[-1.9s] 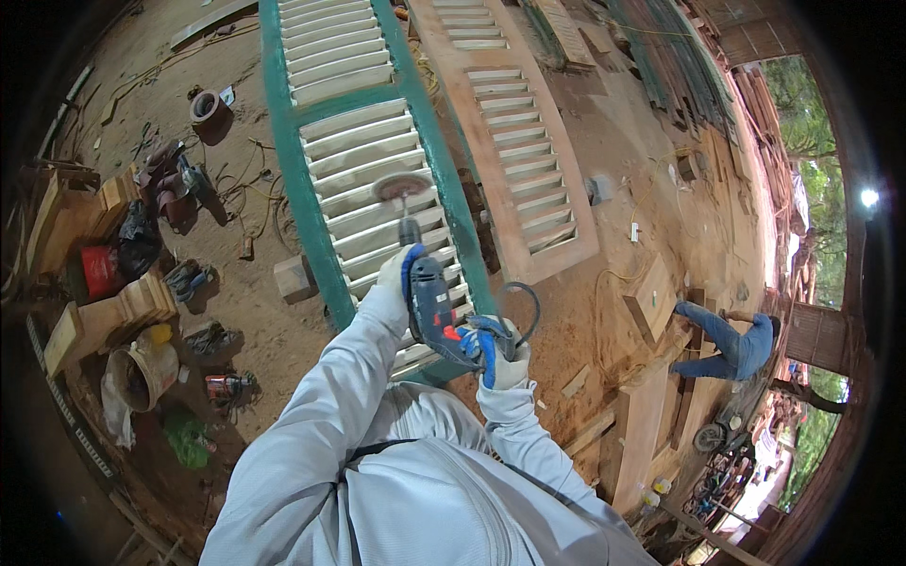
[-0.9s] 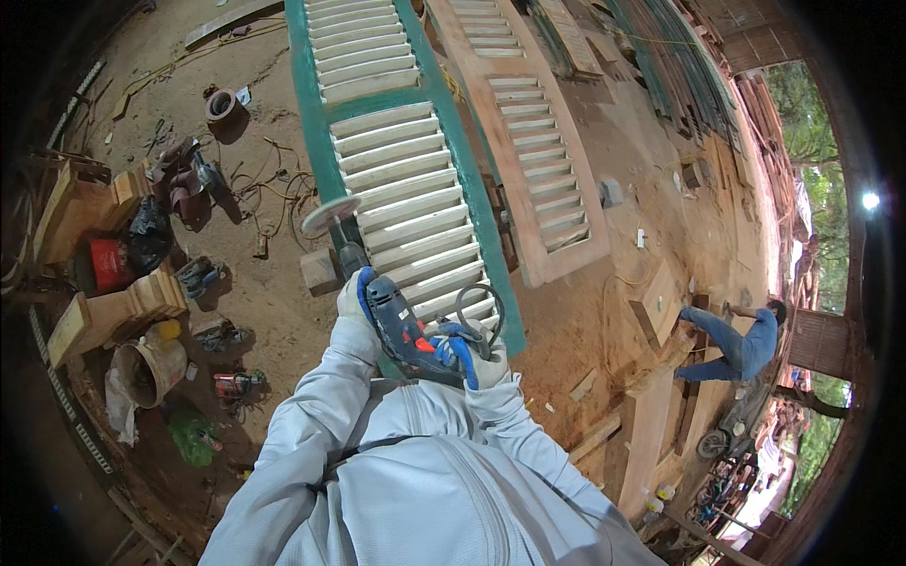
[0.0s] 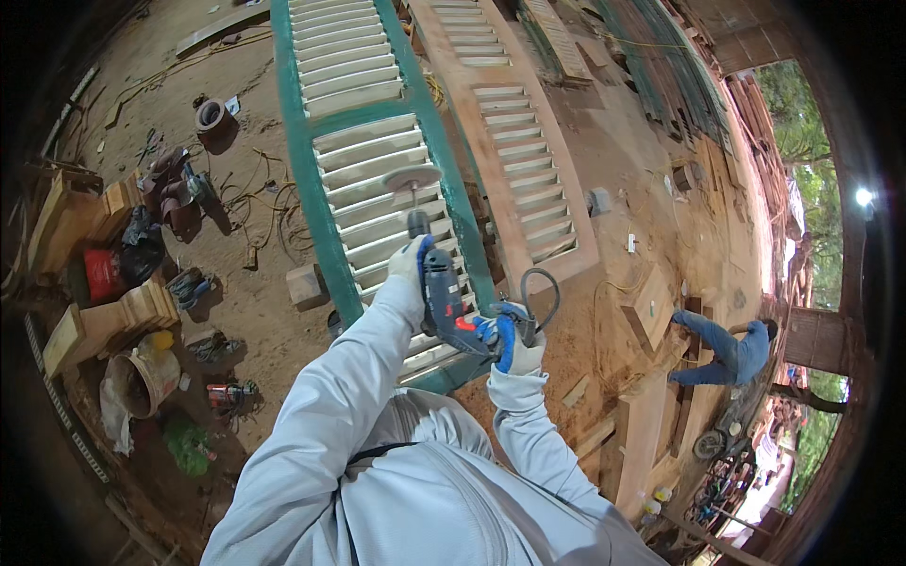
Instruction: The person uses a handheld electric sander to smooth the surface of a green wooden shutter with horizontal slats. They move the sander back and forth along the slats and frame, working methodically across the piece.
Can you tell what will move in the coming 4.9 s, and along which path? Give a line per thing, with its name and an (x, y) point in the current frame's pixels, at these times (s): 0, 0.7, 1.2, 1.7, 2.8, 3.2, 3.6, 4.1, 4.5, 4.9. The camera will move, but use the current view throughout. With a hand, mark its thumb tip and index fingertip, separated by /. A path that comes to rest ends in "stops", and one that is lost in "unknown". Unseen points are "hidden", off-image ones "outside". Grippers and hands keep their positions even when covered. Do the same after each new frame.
blue electric drill with sanding disc: (442, 293) (415, 296) (409, 306) (404, 312) (476, 282) (421, 307) (460, 291) (433, 304) (436, 303) (454, 295)
left hand: (425, 237)/(432, 248) (395, 243)/(402, 253) (387, 258)/(395, 266) (383, 262)/(391, 268) (445, 239)/(451, 246) (398, 262)/(410, 271) (440, 244)/(452, 255) (407, 260)/(418, 269) (425, 258)/(433, 266) (442, 252)/(449, 259)
right hand: (500, 317)/(499, 308) (470, 325)/(472, 312) (466, 327)/(463, 316) (455, 337)/(457, 325) (543, 283)/(536, 277) (493, 311)/(489, 306) (534, 300)/(533, 311) (510, 306)/(504, 303) (507, 329)/(507, 317) (522, 316)/(519, 307)

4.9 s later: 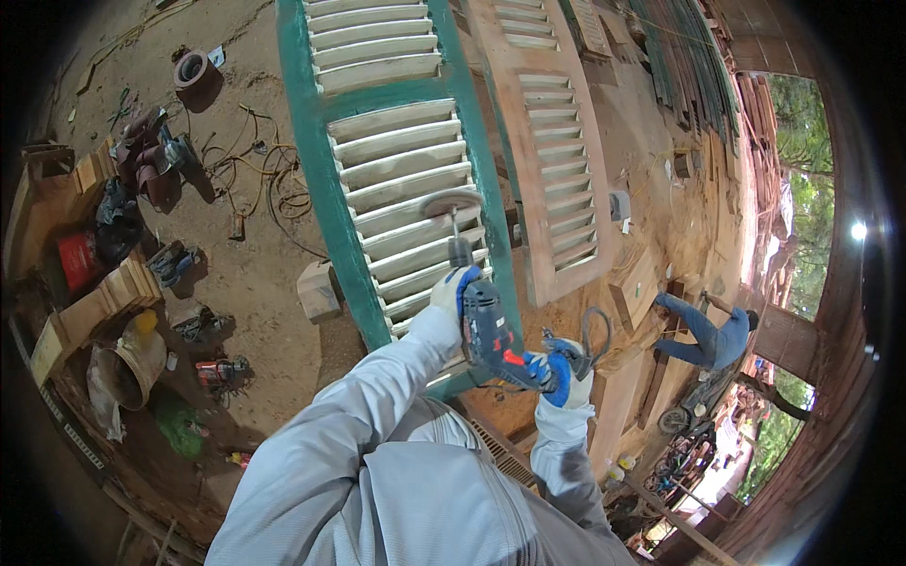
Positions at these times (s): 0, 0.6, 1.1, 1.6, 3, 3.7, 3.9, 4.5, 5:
blue electric drill with sanding disc: (484, 321) (491, 299) (473, 305) (429, 319) (434, 309) (419, 322) (449, 313) (493, 293) (462, 297)
left hand: (470, 267)/(476, 274) (481, 243)/(485, 249) (457, 254)/(464, 258) (408, 265)/(419, 270) (411, 254)/(426, 257) (390, 263)/(400, 268) (425, 255)/(431, 263) (483, 232)/(487, 239) (441, 243)/(447, 251)
right hand: (556, 356)/(551, 344) (562, 349)/(559, 336) (544, 343)/(540, 331) (495, 357)/(489, 347) (477, 359)/(471, 345) (477, 369)/(471, 354) (507, 353)/(504, 339) (554, 336)/(554, 323) (531, 332)/(529, 319)

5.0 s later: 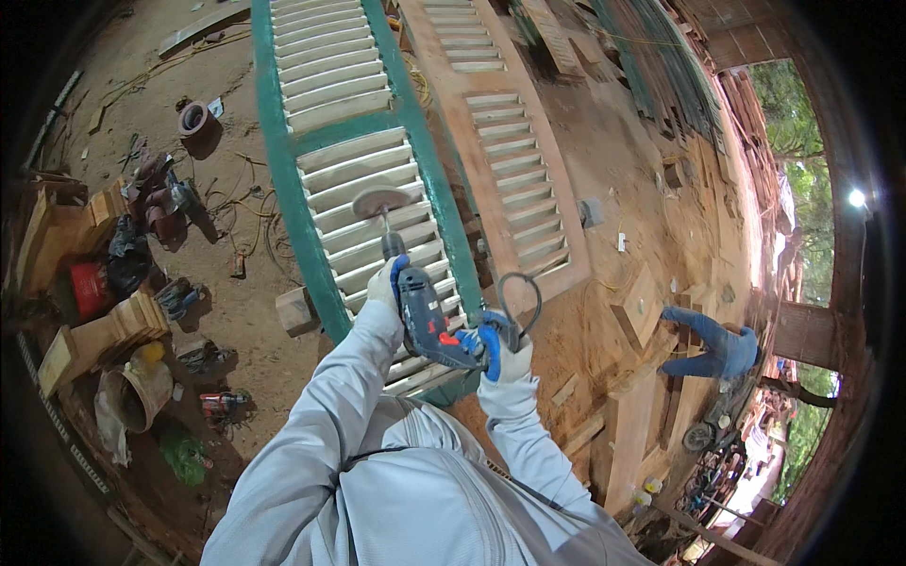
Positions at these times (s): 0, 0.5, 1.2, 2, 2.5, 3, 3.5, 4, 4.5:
blue electric drill with sanding disc: (420, 304) (392, 320) (384, 321) (403, 317) (453, 295) (412, 313) (400, 327) (404, 326) (395, 333)
left hand: (402, 258)/(410, 266) (374, 264)/(383, 273) (357, 266)/(367, 273) (381, 268)/(393, 278) (429, 247)/(438, 254) (385, 269)/(397, 276) (384, 280)/(391, 284) (392, 276)/(396, 281) (382, 285)/(385, 291)
right hand: (486, 329)/(483, 317) (457, 342)/(454, 329) (448, 341)/(445, 330) (453, 347)/(445, 336) (512, 313)/(506, 305) (469, 339)/(460, 329) (452, 363)/(451, 353) (465, 360)/(465, 348) (459, 365)/(458, 356)

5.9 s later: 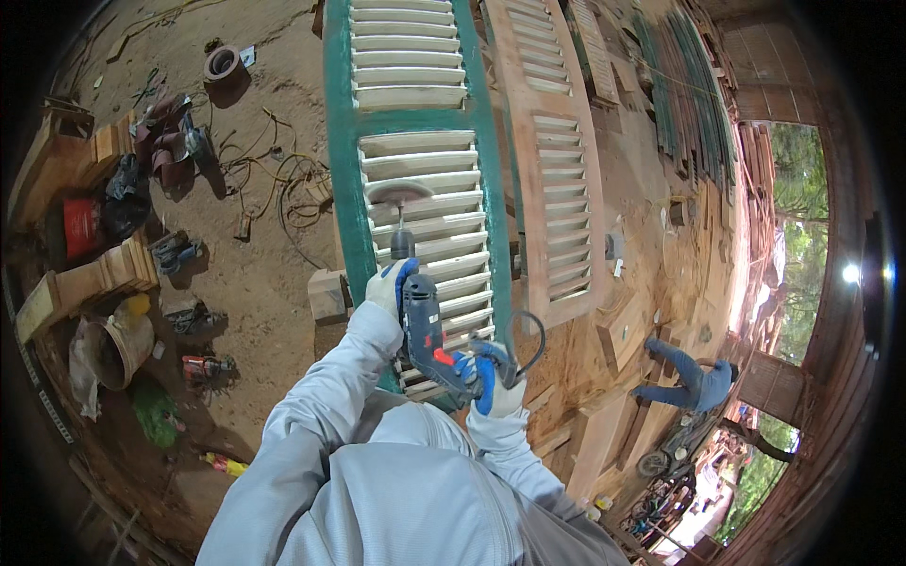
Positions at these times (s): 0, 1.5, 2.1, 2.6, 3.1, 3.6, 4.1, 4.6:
blue electric drill with sanding disc: (422, 317) (404, 307) (444, 301) (484, 294) (504, 288) (484, 279) (487, 280) (489, 303)
left hand: (405, 259)/(410, 266) (382, 250)/(386, 254) (419, 250)/(426, 260) (460, 244)/(466, 252) (473, 243)/(478, 248) (466, 227)/(468, 231) (476, 231)/(482, 237) (482, 259)/(488, 262)
right hand: (480, 359)/(477, 347) (470, 345)/(469, 331) (503, 332)/(497, 322) (543, 321)/(539, 313) (569, 306)/(563, 298) (542, 316)/(538, 305) (561, 322)/(559, 306) (560, 341)/(556, 333)

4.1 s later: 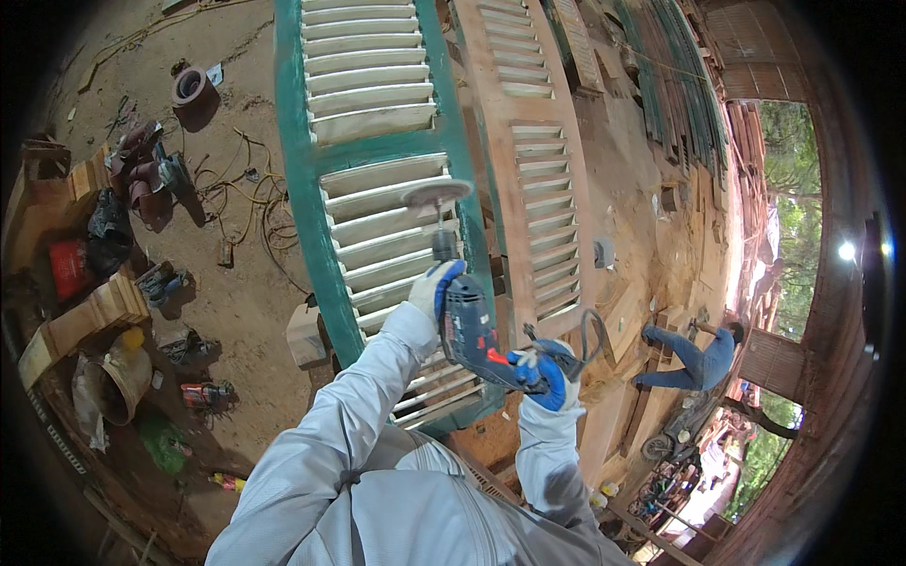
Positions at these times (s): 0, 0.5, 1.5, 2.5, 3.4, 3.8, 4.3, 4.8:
blue electric drill with sanding disc: (469, 318) (472, 339) (447, 351) (504, 310) (415, 333) (409, 330) (441, 319) (422, 323)
left hand: (456, 263)/(462, 268) (464, 290)/(471, 292) (437, 304)/(445, 307) (492, 264)/(500, 267) (404, 273)/(411, 277) (393, 277)/(401, 281) (423, 267)/(437, 272) (407, 267)/(418, 275)
right hand: (546, 362)/(543, 345) (544, 380)/(541, 369) (531, 403)/(519, 387) (561, 364)/(556, 354) (489, 374)/(484, 358) (480, 369)/(473, 355) (503, 354)/(495, 346) (486, 362)/(484, 352)

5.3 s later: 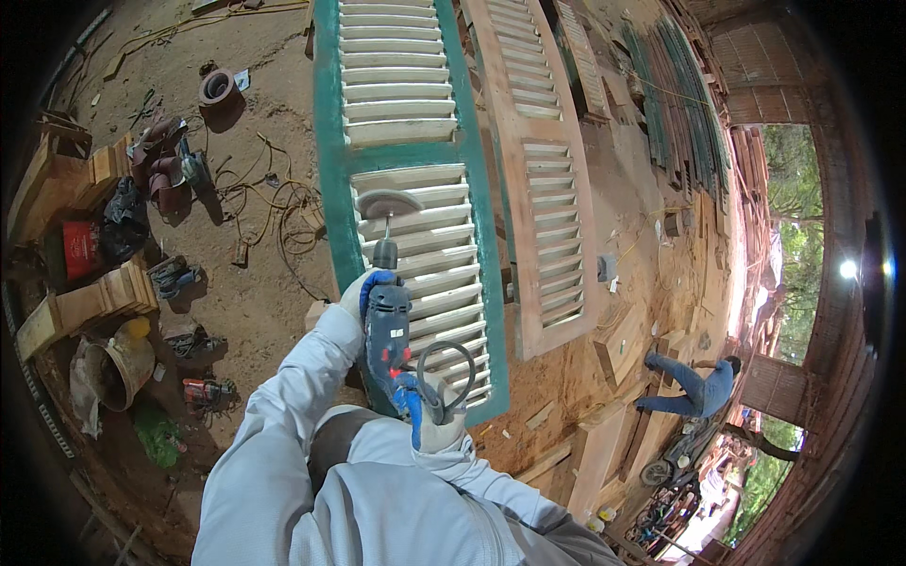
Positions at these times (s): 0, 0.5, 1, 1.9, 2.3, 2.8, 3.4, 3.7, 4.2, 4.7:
blue electric drill with sanding disc: (388, 328) (403, 303) (416, 316) (450, 296) (445, 280) (425, 276) (434, 273) (467, 274) (468, 284) (421, 296)
left hand: (387, 274)/(396, 281) (392, 246)/(400, 252) (403, 261)/(411, 268) (439, 238)/(443, 250) (443, 223)/(443, 233) (413, 212)/(415, 225) (421, 216)/(423, 225) (464, 217)/(463, 227) (448, 233)/(455, 243) (402, 241)/(409, 250)
right hand: (411, 391)/(409, 374) (455, 357)/(451, 346) (473, 356)/(473, 339) (506, 336)/(506, 325) (501, 314)/(504, 303) (484, 307)/(487, 295) (495, 303)/(496, 294) (525, 310)/(527, 302) (529, 303)/(527, 295) (488, 310)/(486, 302)

